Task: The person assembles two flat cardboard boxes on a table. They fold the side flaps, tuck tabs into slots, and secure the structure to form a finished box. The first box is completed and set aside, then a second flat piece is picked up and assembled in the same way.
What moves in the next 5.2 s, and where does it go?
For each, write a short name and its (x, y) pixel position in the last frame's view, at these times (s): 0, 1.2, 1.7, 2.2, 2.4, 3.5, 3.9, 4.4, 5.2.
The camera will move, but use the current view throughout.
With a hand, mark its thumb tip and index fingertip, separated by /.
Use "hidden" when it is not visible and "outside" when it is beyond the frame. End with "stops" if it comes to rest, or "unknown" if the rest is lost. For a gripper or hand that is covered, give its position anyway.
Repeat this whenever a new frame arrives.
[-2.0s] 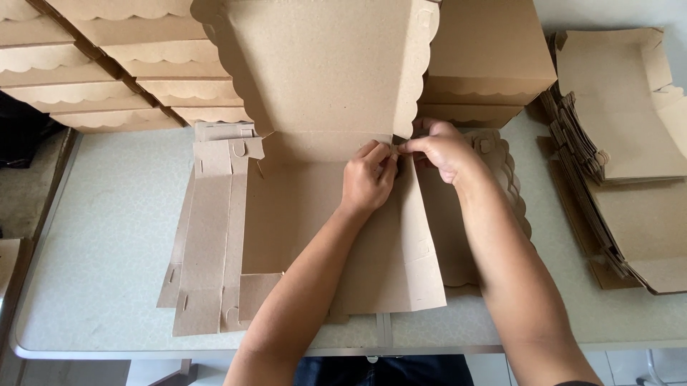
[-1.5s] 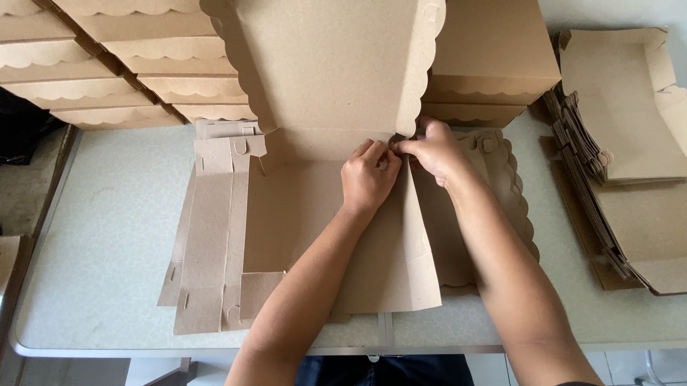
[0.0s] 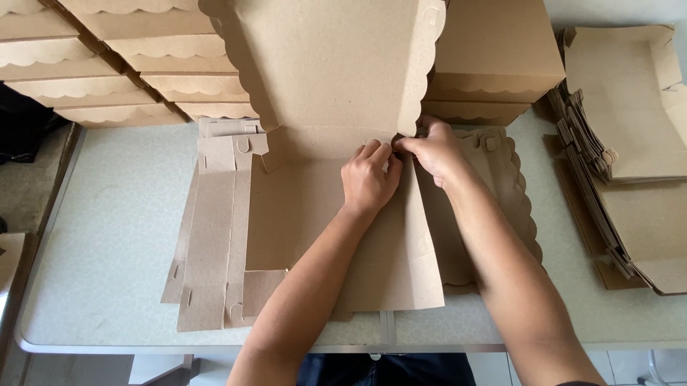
brown cardboard box with scalloped lid: (331, 154) (333, 156) (332, 155) (333, 154) (333, 153) (377, 149) (398, 152) (422, 161) (420, 164)
left hand: (389, 158)/(387, 166) (398, 161)/(396, 170) (396, 158)/(386, 147) (396, 159)/(401, 151) (393, 156)/(396, 144) (279, 172)/(274, 180) (331, 167)/(324, 173) (341, 169)/(340, 177) (343, 162)/(343, 170)
right hand: (393, 143)/(403, 135) (416, 147)/(413, 129) (407, 147)/(407, 128) (399, 138)/(405, 127) (405, 142)/(414, 138) (440, 142)/(451, 137) (435, 146)/(467, 148) (365, 171)/(345, 140) (349, 166)/(360, 166)

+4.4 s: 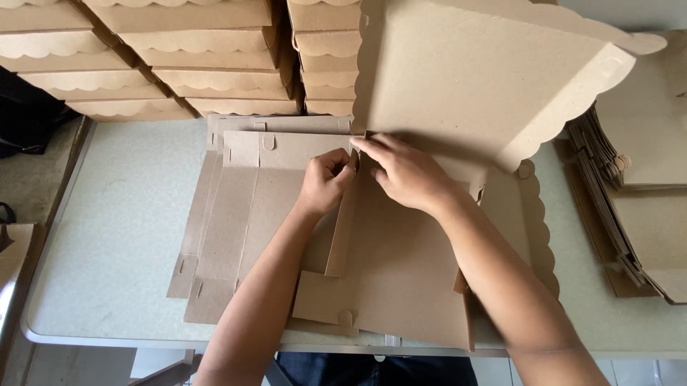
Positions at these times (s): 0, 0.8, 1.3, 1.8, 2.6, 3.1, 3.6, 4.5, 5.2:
right hand: (374, 171)/(355, 139) (358, 166)/(368, 166) (360, 182)/(363, 181) (366, 147)/(375, 146) (362, 168)/(366, 164) (360, 170)/(364, 171) (362, 167)/(364, 168) (358, 166)/(361, 170) (357, 169)/(362, 171)

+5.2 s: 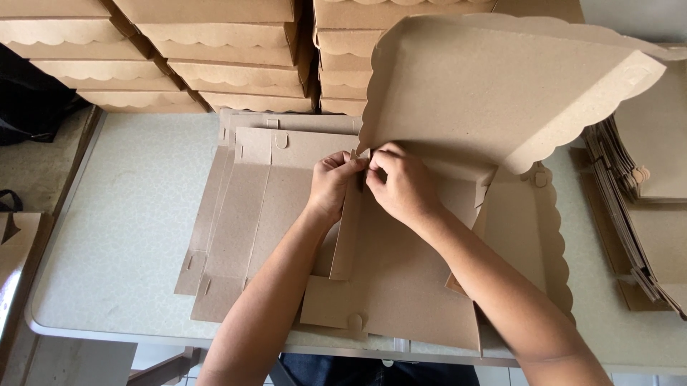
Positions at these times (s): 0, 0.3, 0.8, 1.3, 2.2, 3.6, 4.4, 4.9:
right hand: (371, 171)/(376, 173) (372, 171)/(376, 172) (377, 168)/(369, 153) (361, 169)/(371, 156) (370, 175)/(376, 175) (373, 162)/(374, 159) (366, 171)/(366, 168) (370, 167)/(371, 166)

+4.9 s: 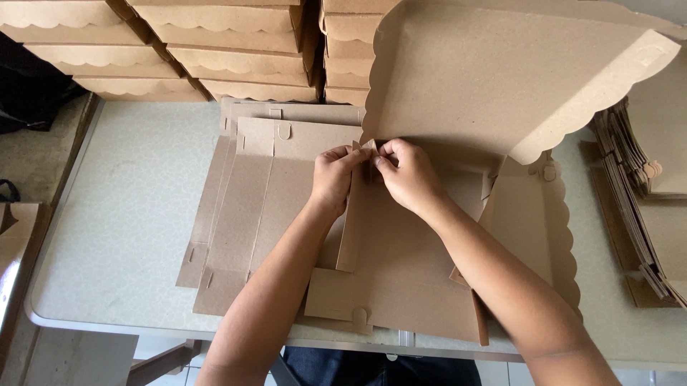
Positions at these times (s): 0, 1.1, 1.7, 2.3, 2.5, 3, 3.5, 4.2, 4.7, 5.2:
brown cardboard box with scalloped lid: (442, 157) (445, 160) (443, 158) (441, 157) (441, 157) (443, 155) (443, 155) (434, 154) (392, 134) (382, 128)
left hand: (369, 153)/(364, 161) (365, 150)/(368, 162) (368, 150)/(372, 161) (363, 149)/(367, 163) (364, 152)/(366, 160) (370, 154)/(369, 162) (366, 157)/(367, 157) (368, 149)/(374, 151) (321, 125)/(329, 120) (313, 111)/(319, 127)
right hand: (376, 159)/(376, 158) (381, 154)/(376, 150) (373, 157)/(374, 154) (378, 159)/(372, 161) (376, 157)/(370, 159) (384, 163)/(382, 150) (388, 162)/(381, 159) (397, 163)/(386, 151) (465, 127)/(455, 120) (462, 206)/(471, 164)

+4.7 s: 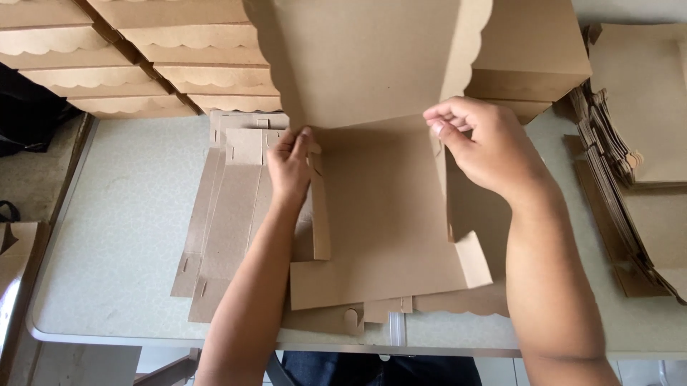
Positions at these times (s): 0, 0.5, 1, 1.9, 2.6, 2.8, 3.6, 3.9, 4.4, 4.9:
brown cardboard box with scalloped lid: (376, 137) (363, 131) (359, 126) (357, 116) (356, 124) (359, 160) (361, 184) (362, 189) (389, 173) (393, 180)
left hand: (306, 131)/(314, 126) (296, 118)/(303, 134) (442, 275)/(424, 242) (423, 244)/(408, 253) (403, 201)/(397, 221) (360, 202)/(355, 204) (288, 232)/(264, 175) (278, 225)/(256, 161) (310, 217)/(269, 157) (336, 227)/(352, 202)
right hand: (438, 126)/(428, 121) (443, 204)/(452, 162) (433, 197)/(437, 166) (432, 198)/(431, 166) (407, 223)/(430, 159) (416, 207)/(416, 196) (445, 191)/(437, 183) (446, 192)/(433, 206) (416, 195)/(432, 174) (349, 182)/(363, 166)

